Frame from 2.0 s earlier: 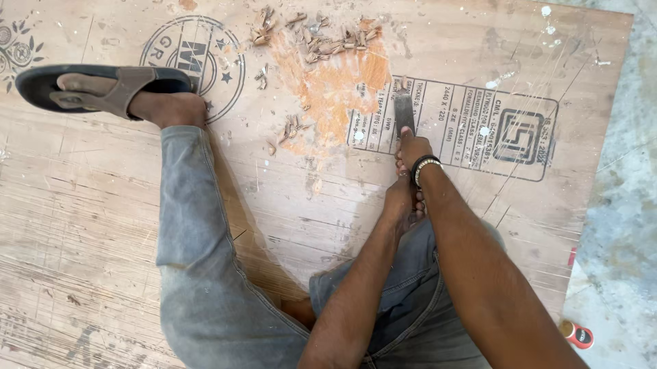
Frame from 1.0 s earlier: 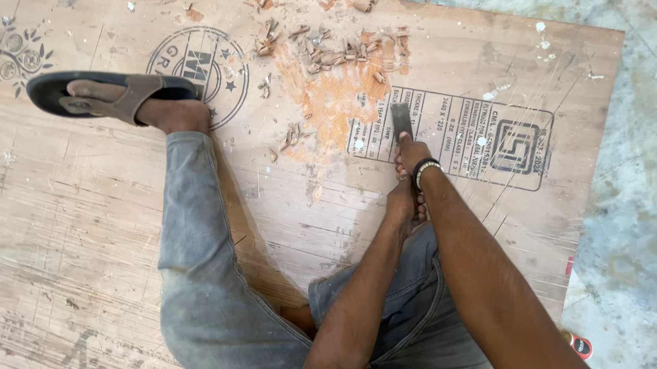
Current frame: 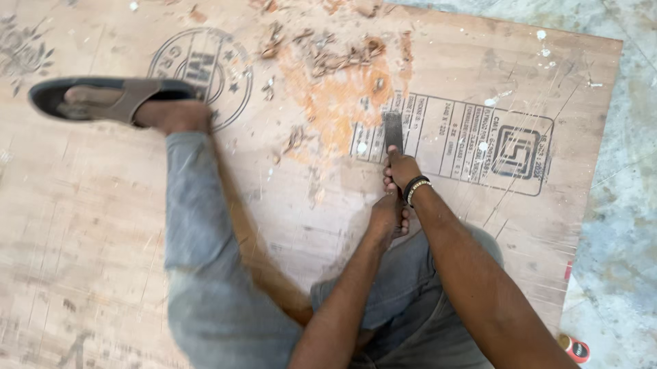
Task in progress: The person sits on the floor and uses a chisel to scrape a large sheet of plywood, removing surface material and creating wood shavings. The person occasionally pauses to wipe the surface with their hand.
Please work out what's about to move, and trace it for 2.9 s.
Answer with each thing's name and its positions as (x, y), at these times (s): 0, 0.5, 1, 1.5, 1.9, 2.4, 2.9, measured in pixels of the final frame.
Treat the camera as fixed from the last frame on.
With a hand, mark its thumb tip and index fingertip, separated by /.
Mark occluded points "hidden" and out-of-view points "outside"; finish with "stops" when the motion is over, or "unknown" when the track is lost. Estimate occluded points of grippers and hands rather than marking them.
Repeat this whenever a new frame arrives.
wood-handled steel chisel: (396, 164) (371, 185) (353, 183) (346, 234) (344, 235) (343, 237) (337, 247)
left hand: (391, 182)/(404, 204) (350, 212)/(349, 223) (335, 194)/(339, 199) (347, 254)/(364, 260) (346, 255)/(364, 267) (343, 254)/(363, 267) (338, 265)/(361, 280)
right hand: (391, 144)/(387, 164) (363, 171)/(364, 182) (344, 170)/(345, 182) (344, 220)/(341, 236) (339, 221)/(339, 239) (332, 219)/(335, 239) (329, 228)/(332, 247)

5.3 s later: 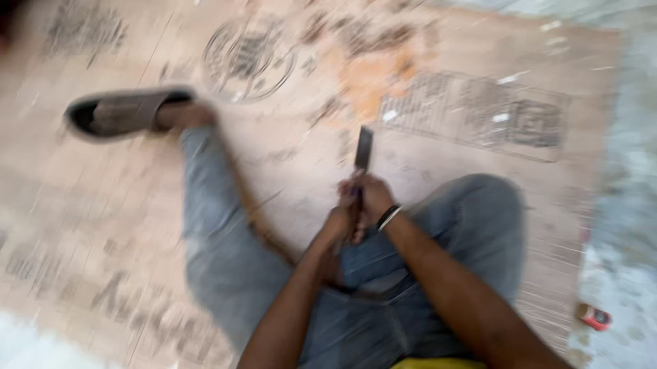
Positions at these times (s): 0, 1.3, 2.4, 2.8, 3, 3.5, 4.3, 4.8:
wood-handled steel chisel: (359, 179) (323, 186) (321, 183) (322, 182) (325, 184) (319, 181) (320, 179) (314, 172)
left hand: (348, 198)/(356, 218) (326, 199)/(340, 197) (319, 178)/(340, 184) (317, 174)/(341, 184) (320, 177)/(344, 186) (320, 176)/(340, 187) (320, 174)/(342, 185) (309, 163)/(334, 174)
right hand: (342, 182)/(339, 184) (327, 192)/(325, 191) (351, 214)/(336, 187) (348, 209)/(334, 181) (351, 213)/(337, 187) (342, 210)/(328, 184) (346, 209)/(331, 182) (337, 197)/(325, 174)

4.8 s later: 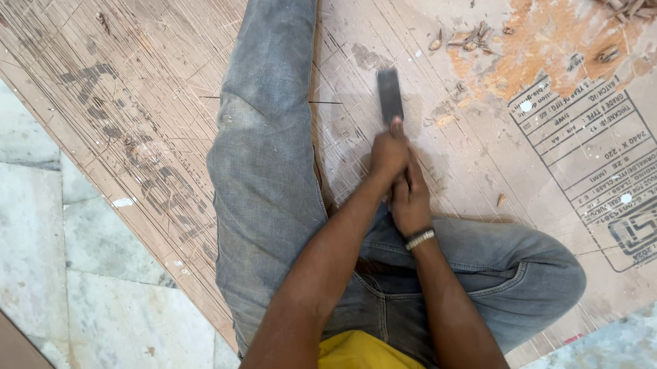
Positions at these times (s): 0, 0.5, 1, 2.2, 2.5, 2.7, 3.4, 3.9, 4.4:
right hand: (402, 177)/(408, 143) (408, 179)/(414, 148) (404, 182)/(411, 153) (400, 188)/(405, 158) (406, 186)/(410, 158) (399, 170)/(405, 143) (403, 189)/(406, 160) (403, 185)/(406, 155) (399, 186)/(402, 159)

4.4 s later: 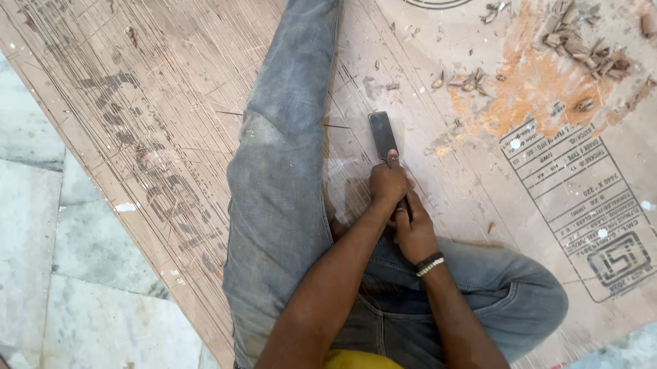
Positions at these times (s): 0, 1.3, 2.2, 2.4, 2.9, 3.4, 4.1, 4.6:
wood-handled steel chisel: (393, 161) (387, 144) (390, 133) (391, 145) (408, 134) (458, 132) (457, 135) (444, 138)
left hand: (396, 150)/(407, 178) (388, 130)/(395, 157) (390, 124)/(400, 151) (393, 126)/(396, 155) (421, 135)/(408, 154) (406, 104)/(367, 75) (378, 81)/(374, 75) (378, 85)/(375, 83)
right hand: (403, 210)/(406, 184) (394, 185)/(400, 157) (397, 180)/(399, 157) (399, 188)/(405, 158) (408, 181)/(420, 151) (446, 167)/(445, 152) (447, 167)/(444, 152) (436, 171)/(434, 154)

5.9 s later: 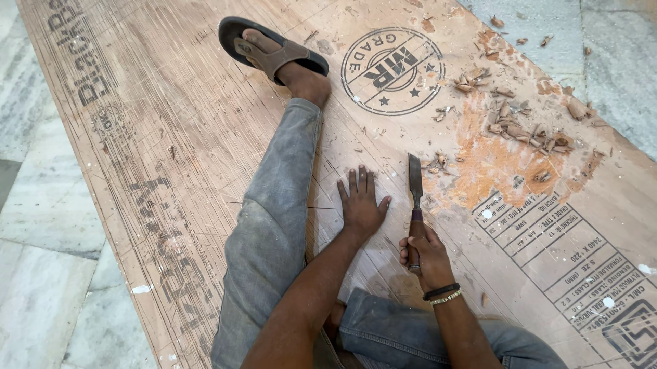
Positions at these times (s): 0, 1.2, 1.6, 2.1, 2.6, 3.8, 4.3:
wood-handled steel chisel: (417, 211) (427, 208) (421, 208) (417, 210) (422, 212) (377, 229) (365, 212)
left hand: (389, 198)/(368, 170) (388, 186)/(354, 160) (385, 196)/(359, 170) (395, 214)/(366, 187) (373, 186)/(362, 171) (375, 222)/(393, 233) (366, 208)/(379, 226)
right hand: (412, 239)/(412, 225) (420, 237)/(421, 221) (416, 235)/(416, 222) (413, 237)/(412, 223) (416, 242)/(417, 226) (379, 269)/(384, 238) (373, 252)/(372, 229)

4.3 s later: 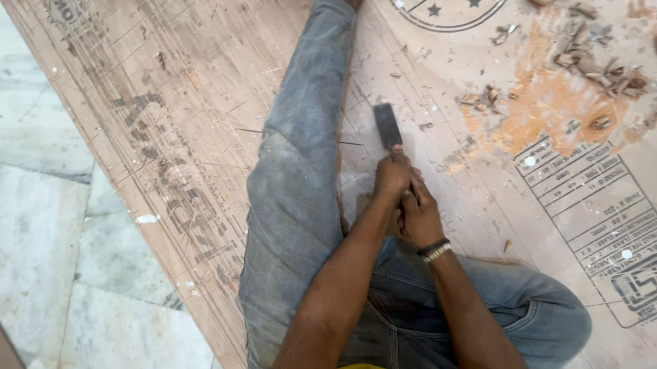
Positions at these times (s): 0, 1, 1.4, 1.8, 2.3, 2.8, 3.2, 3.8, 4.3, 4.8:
wood-handled steel chisel: (398, 154) (416, 168) (432, 200) (417, 229) (419, 224) (417, 218) (417, 224) (428, 225) (427, 228) (434, 214)
left hand: (397, 149)/(409, 169) (419, 163)/(428, 185) (442, 193)/(434, 206) (416, 235)/(416, 263) (414, 235)/(413, 260) (410, 230)/(410, 254) (411, 235)/(410, 260) (424, 256)/(415, 261) (431, 255)/(432, 258) (446, 223)/(450, 240)
right hand: (407, 200)/(406, 174) (417, 211)/(424, 186) (448, 209)/(450, 206) (427, 203)/(421, 208) (429, 199)/(422, 205) (428, 192)/(417, 198) (427, 196)/(416, 201) (438, 196)/(427, 206) (436, 196)/(424, 186) (441, 174)/(426, 172)

